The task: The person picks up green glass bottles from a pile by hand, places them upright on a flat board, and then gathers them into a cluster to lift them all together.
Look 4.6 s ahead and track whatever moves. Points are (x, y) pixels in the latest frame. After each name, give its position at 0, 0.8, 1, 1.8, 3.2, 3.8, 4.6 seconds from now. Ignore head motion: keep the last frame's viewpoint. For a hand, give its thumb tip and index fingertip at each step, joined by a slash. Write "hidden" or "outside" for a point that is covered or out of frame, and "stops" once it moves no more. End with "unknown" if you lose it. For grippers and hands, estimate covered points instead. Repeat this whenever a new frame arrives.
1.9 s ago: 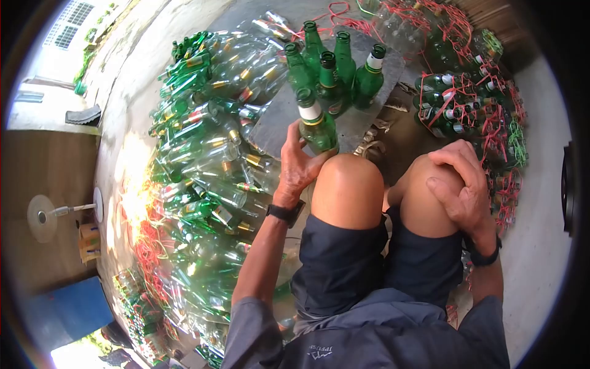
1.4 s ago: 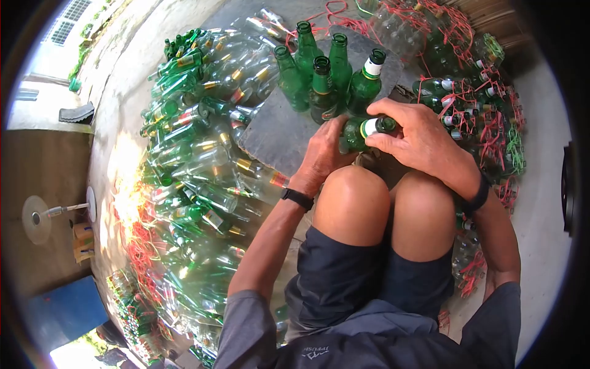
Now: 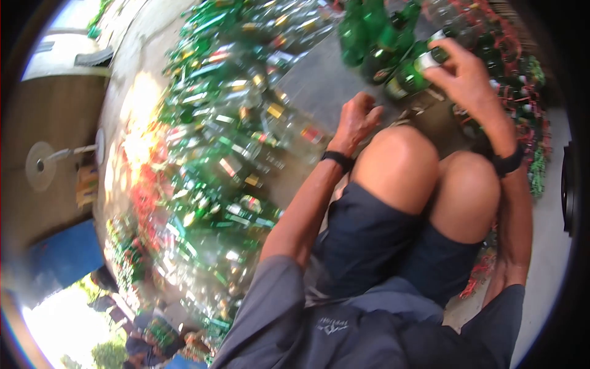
green glass bottle with white neck label: hidden hidden hidden (210, 192) (275, 74) (323, 49) (337, 43)
left hand: (380, 107)/(373, 103) (242, 210)/(243, 211) (211, 210)/(217, 211) (212, 204)/(208, 197) (253, 55)/(245, 47) (320, 22)/(307, 16) (332, 28)/(320, 18)
right hand: (429, 69)/(431, 48) (477, 170)/(474, 148) (477, 167)/(471, 151) (473, 175)/(476, 156) (480, 179)/(482, 160) (479, 182)/(483, 161) (485, 177)/(480, 160)

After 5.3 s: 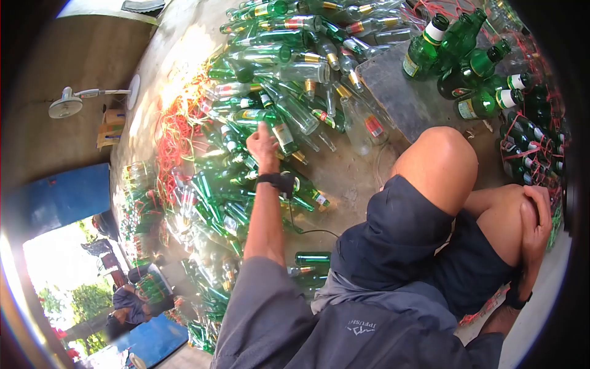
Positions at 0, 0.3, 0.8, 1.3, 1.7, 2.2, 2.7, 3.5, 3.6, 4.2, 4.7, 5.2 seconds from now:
green glass bottle with white neck label: (251, 117) (255, 118) (257, 120) (256, 129) (340, 99) (440, 90) (450, 83) stops
left hand: (262, 120)/(267, 129) (245, 112)/(251, 124) (248, 110)/(251, 116) (243, 127)/(253, 119) (358, 120)/(339, 95) (442, 113)/(429, 76) (449, 104)/(437, 71) (426, 116)/(413, 92) (406, 125)/(398, 114) (290, 135)/(271, 137) (293, 130)/(283, 139) (295, 137)/(291, 139)

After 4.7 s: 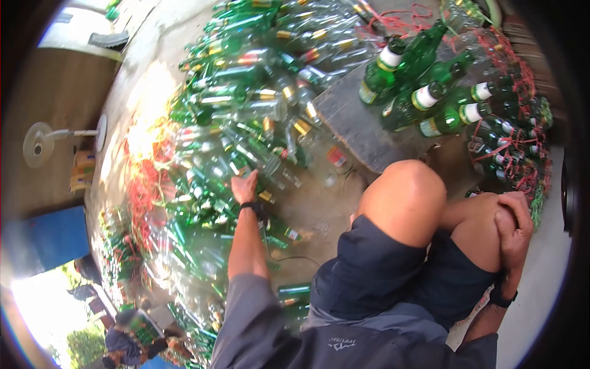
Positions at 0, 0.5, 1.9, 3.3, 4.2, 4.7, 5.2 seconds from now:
green glass bottle with white neck label: (238, 168) (240, 172) (407, 145) (433, 133) (427, 133) stops
left hand: (256, 170)/(248, 180) (259, 178)/(256, 180) (402, 173)/(395, 138) (412, 156)/(401, 145) (411, 158)/(380, 116) (421, 152)/(383, 108) (417, 151)/(388, 111)
right hand: (500, 215)/(503, 202) (499, 220)/(504, 203) (502, 221)/(507, 199) (469, 134)/(464, 118) (502, 142)/(503, 118) (435, 140)/(454, 101) (432, 138)/(452, 100)

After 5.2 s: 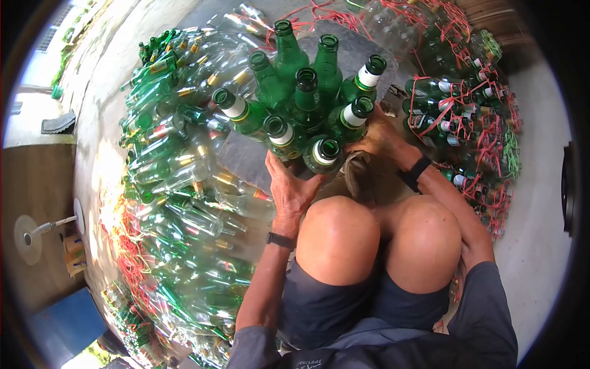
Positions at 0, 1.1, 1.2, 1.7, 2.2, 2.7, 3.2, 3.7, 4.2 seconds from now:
left hand: (327, 170)/(279, 143) (327, 171)/(285, 145) (324, 175)/(281, 146) (269, 217)/(253, 202) (245, 280)/(241, 278) (206, 280)/(207, 281) (232, 277)/(227, 283) (247, 273)/(252, 276) (238, 291)/(246, 294)
right hand: (346, 145)/(354, 94) (345, 155)/(347, 100) (345, 156)/(346, 100) (380, 150)/(378, 129) (462, 165)/(453, 148) (408, 252)/(415, 209) (420, 237)/(425, 201) (419, 236)/(424, 202) (418, 242)/(425, 206)

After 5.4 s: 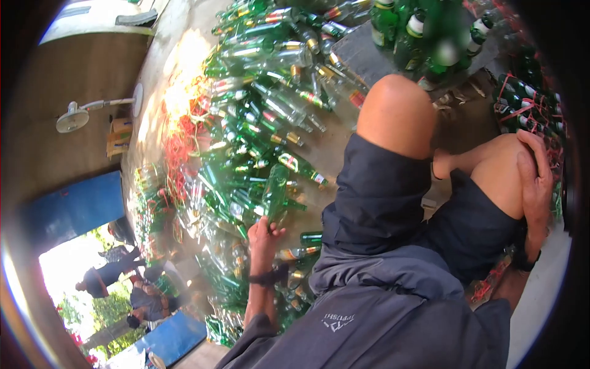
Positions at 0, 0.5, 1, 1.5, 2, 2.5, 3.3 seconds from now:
plain green glass bottle: (273, 194) (283, 107) hidden hidden (515, 109) hidden hidden
left hand: (265, 216)/(270, 222) (205, 181)/(222, 188) unknown
right hand: (526, 154)/(523, 136) (529, 161)/(537, 137) unknown

